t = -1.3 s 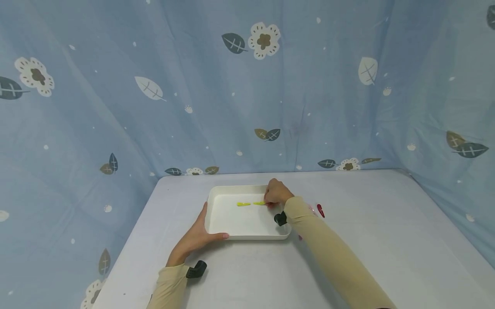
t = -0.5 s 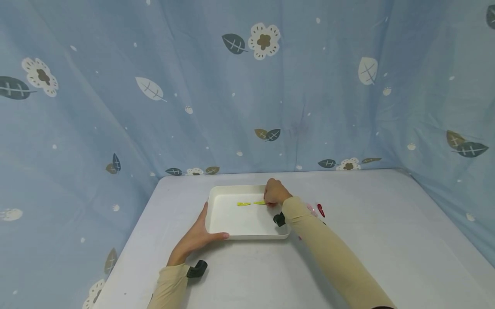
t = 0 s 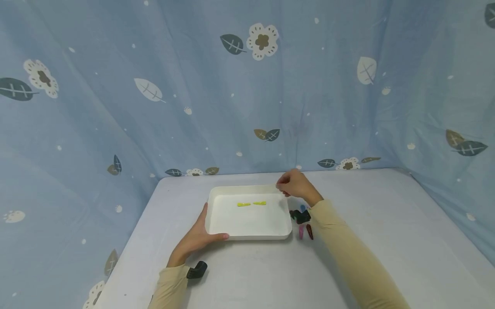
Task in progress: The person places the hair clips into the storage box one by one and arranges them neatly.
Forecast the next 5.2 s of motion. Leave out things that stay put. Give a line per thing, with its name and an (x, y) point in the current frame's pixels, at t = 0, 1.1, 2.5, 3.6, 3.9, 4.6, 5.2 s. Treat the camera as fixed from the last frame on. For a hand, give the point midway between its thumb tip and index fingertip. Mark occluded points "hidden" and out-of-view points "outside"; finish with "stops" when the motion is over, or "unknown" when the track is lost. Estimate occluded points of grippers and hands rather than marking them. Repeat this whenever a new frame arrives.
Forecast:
red hair clip: (321, 210) (321, 210) (320, 213) (312, 204) (303, 200) (278, 189) (261, 188)
right hand: (276, 188) (327, 214) (328, 219) (316, 207) (308, 202) (284, 192) (265, 191)

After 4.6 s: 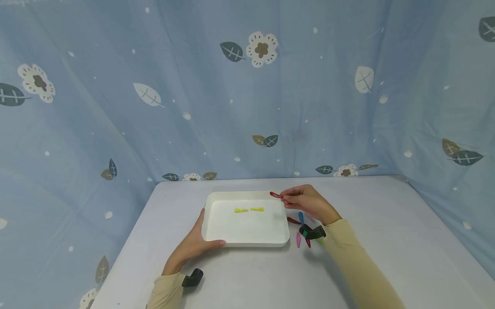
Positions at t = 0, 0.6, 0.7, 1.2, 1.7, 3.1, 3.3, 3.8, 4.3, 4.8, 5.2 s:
red hair clip: (276, 195) (259, 194) (256, 195) (246, 202) (242, 209) (240, 217) stops
right hand: (282, 198) (263, 196) (260, 198) (250, 205) (246, 212) (244, 217) (244, 217) (245, 217) (254, 201) (283, 191) (303, 194)

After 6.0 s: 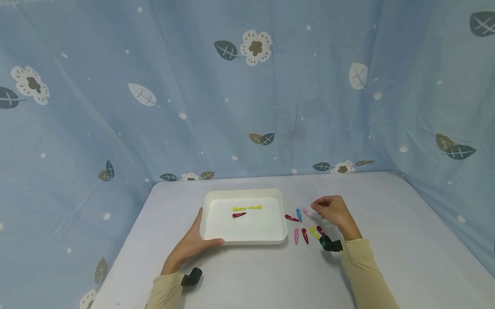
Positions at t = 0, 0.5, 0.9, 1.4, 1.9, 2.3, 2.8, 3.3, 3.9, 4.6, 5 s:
light pink hair clip: (308, 213) (308, 213) (306, 213) (305, 214) (305, 214) (304, 213) (301, 211) (299, 209) (284, 205) (266, 203) (257, 201)
right hand: (313, 207) (311, 215) (311, 219) (311, 221) (312, 220) (311, 217) (307, 212) (302, 211) (289, 208) (271, 205) (263, 203)

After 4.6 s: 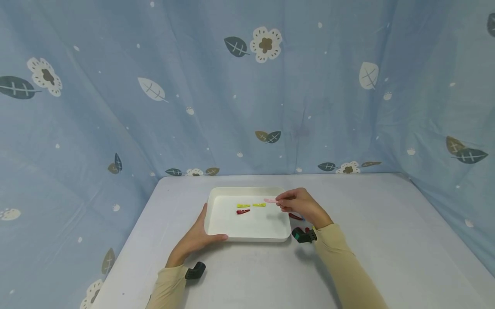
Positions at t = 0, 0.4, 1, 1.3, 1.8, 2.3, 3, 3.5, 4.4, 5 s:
light pink hair clip: (271, 201) (262, 199) (250, 203) (248, 206) (245, 211) (243, 214) (243, 217) stops
right hand: (276, 203) (268, 201) (256, 204) (253, 208) (249, 212) (247, 215) (247, 217) (246, 218) (251, 210) (276, 192)

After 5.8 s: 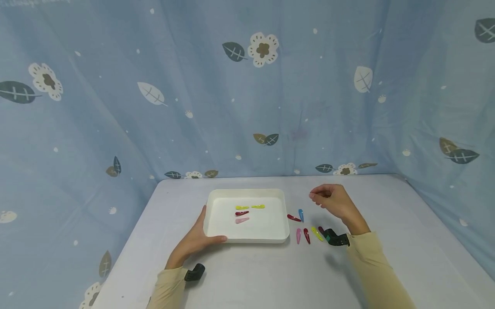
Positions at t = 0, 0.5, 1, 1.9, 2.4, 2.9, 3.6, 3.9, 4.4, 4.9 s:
right hand: (310, 196) (308, 207) (305, 215) (304, 223) (305, 224) (305, 223) (305, 221) (304, 218) (304, 216) (302, 214)

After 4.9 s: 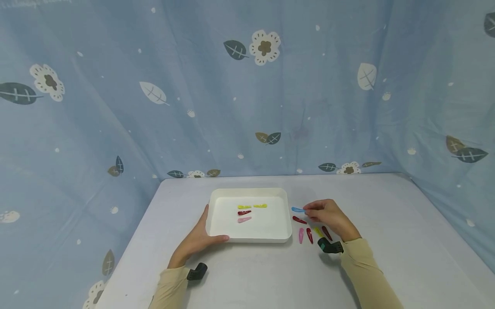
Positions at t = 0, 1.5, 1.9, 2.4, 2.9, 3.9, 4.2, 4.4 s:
blue hair clip: (298, 209) (266, 195) (253, 194) (242, 196) (237, 200) (230, 207) stops
right hand: (304, 213) (272, 194) (257, 194) (247, 196) (241, 200) (233, 206) stops

